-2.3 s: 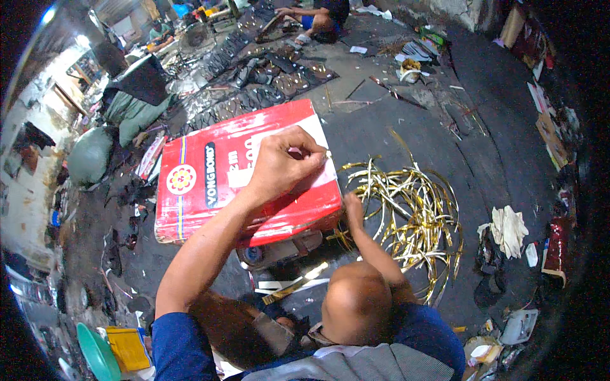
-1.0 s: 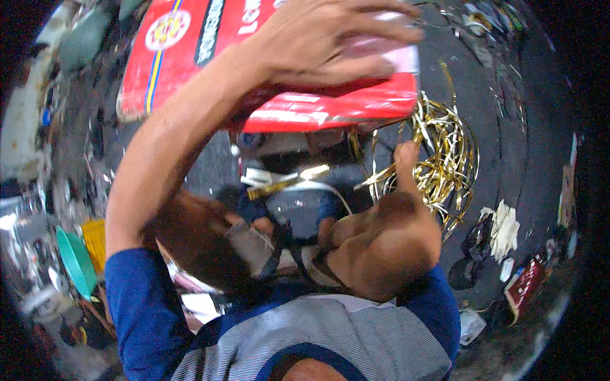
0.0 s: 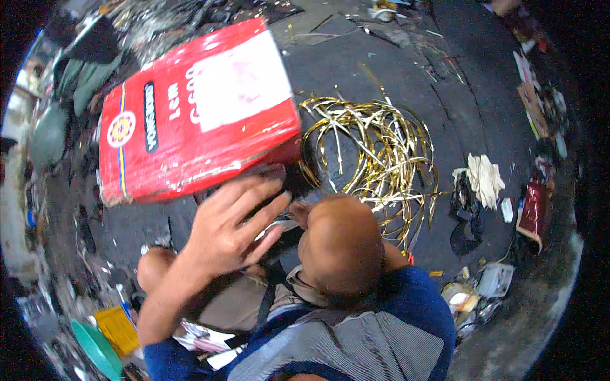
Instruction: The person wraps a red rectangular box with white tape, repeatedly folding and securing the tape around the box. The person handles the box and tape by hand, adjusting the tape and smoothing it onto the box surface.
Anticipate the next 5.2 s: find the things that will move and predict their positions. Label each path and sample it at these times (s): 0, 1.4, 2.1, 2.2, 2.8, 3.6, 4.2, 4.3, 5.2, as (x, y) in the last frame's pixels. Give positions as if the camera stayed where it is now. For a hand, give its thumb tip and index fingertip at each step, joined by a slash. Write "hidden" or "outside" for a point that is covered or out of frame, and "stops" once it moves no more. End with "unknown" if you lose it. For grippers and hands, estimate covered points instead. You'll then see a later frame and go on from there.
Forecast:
white tape strip: (284, 225) (136, 143) (131, 147) (131, 146) (141, 137) (151, 133) (152, 131) (143, 132) (152, 125)
left hand: (276, 225)/(285, 194) (262, 91)/(257, 76) (268, 100)/(265, 92) (268, 102)/(266, 93) (260, 100)/(256, 91) (256, 93)/(252, 91) (252, 95)/(248, 96) (246, 91)/(239, 92) (285, 77)/(278, 81)
right hand: (306, 234)/(309, 230) (272, 87)/(278, 71) (286, 96)/(282, 81) (287, 97)/(283, 81) (278, 99)/(276, 80) (268, 90)/(274, 81) (265, 88)/(272, 76) (259, 78)/(267, 67) (322, 44)/(304, 75)

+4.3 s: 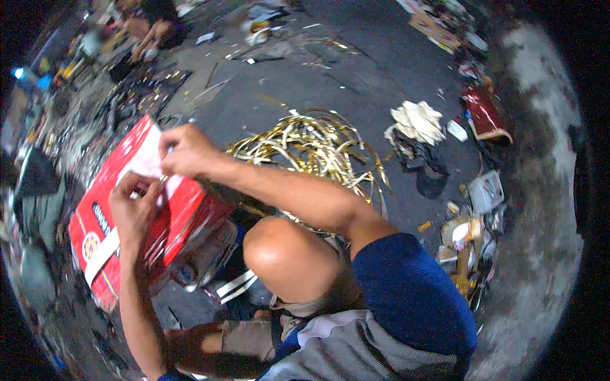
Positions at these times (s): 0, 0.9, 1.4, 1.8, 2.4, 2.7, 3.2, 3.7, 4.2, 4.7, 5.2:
white tape strip: (105, 251) (115, 240) (121, 240) hidden hidden hidden hidden hidden hidden hidden hidden
white tape strip: (240, 291) (240, 291) (240, 291) (240, 291) (240, 291) (240, 291) (240, 291) (196, 285) (212, 287) (128, 223) (115, 247)
left hand: (157, 184)/(153, 187) (174, 159)/(171, 165) (172, 160)/(169, 166) (173, 156)/(172, 156) (176, 163)/(175, 158) (177, 174)/(179, 156) (196, 169)/(185, 141) (240, 272)/(229, 251) (206, 304)/(196, 298) (86, 273)/(77, 262) (169, 169)/(161, 163)
right hand: (161, 168)/(162, 156) (186, 116)/(188, 147) (188, 138)/(195, 146) (244, 187)/(246, 185) (265, 203)/(266, 202) (280, 188)/(284, 186) (281, 218)/(285, 213) (269, 253)/(266, 248) (210, 292)/(209, 274) (164, 170)/(168, 166) (171, 162)/(166, 155)

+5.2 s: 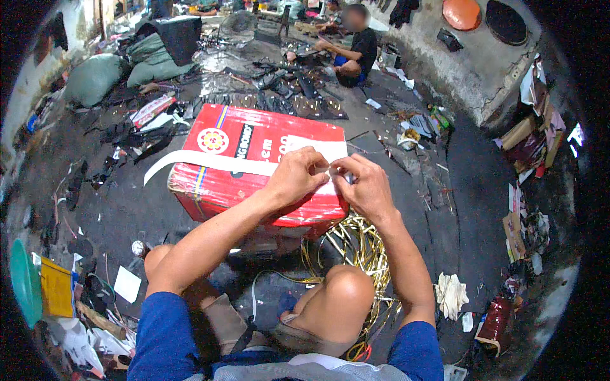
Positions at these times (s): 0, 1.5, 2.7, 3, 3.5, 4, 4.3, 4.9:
bundle of thin gold strips: hidden hidden (337, 185) (332, 184) (312, 219) (356, 209) (378, 209) (299, 213)
left hand: (326, 176)/(323, 166) (332, 171)/(331, 169) (336, 180)/(336, 177) (334, 177)/(337, 176) (328, 186)/(341, 181) (372, 202)/(375, 164) (316, 224)/(310, 231) (290, 232)/(296, 197)
right hand: (337, 176)/(337, 168) (342, 167)/(346, 180) (310, 239)/(309, 244) (306, 243)/(306, 248) (320, 246)/(322, 249) (369, 211)/(371, 208) (472, 182)/(470, 182) (316, 220)/(307, 228)

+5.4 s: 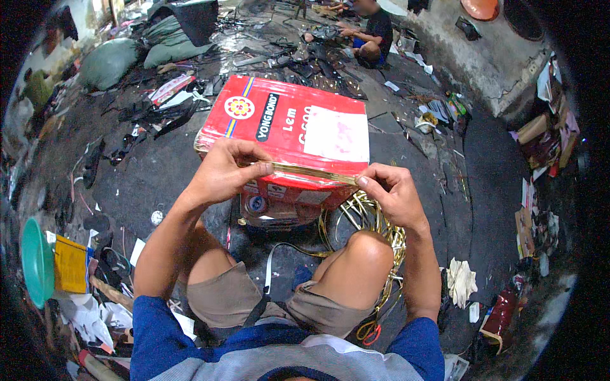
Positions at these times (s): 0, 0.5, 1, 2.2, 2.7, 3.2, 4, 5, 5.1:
white tape strip: (270, 260) (270, 260) (271, 254) (252, 131) (271, 126) (256, 124) (259, 127) (268, 133) (268, 136)
bundle of thin gold strips: (313, 172) (302, 194) (278, 253) stops
left hand: (271, 168)/(272, 166) (234, 184)/(231, 183) (177, 265)/(170, 229) (334, 145)/(334, 121) (344, 149)/(345, 143) (348, 145)/(344, 141) (359, 146)/(357, 145) stops
right hand: (359, 180)/(357, 184) (370, 203)/(369, 208) (305, 250)/(310, 248) (347, 143)/(348, 132) (358, 152)/(360, 148) (360, 145)/(363, 140) (371, 143)/(375, 153) (345, 174)/(342, 180) (337, 187)/(337, 188)

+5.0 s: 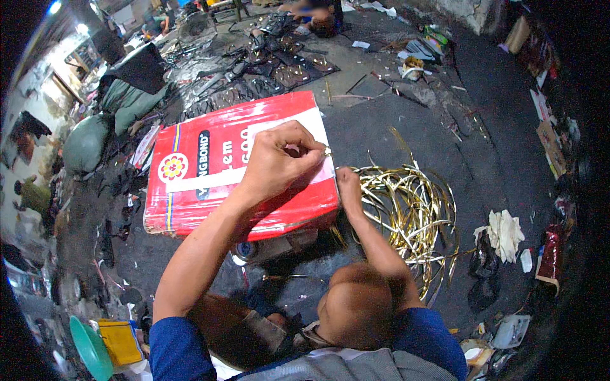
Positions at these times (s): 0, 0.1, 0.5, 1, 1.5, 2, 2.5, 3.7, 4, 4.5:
bundle of thin gold strips: (294, 277) (294, 277) (294, 277) (294, 277) (294, 277) (294, 277) (302, 274) (370, 270) (363, 278) (362, 274)
thin gold strips: (328, 152) (328, 154) (330, 192) (312, 190) hidden hidden hidden hidden hidden hidden
left hand: (319, 152)/(314, 153) (319, 152)/(315, 152) (314, 154)/(314, 153) (277, 161)/(297, 150) (284, 171)/(301, 142) (306, 335)/(293, 324) (338, 294)/(331, 294) (285, 317)/(283, 317) (282, 308)/(282, 309) (273, 297)/(274, 297)
right hand: (336, 172)/(336, 178) (335, 185)/(337, 186) (337, 221)/(338, 220) (349, 222)/(352, 219) (393, 235)/(396, 230) (477, 286)/(482, 284) (346, 331)/(349, 322) (416, 240)/(410, 242) (449, 231)/(445, 231) (446, 236)/(444, 241)

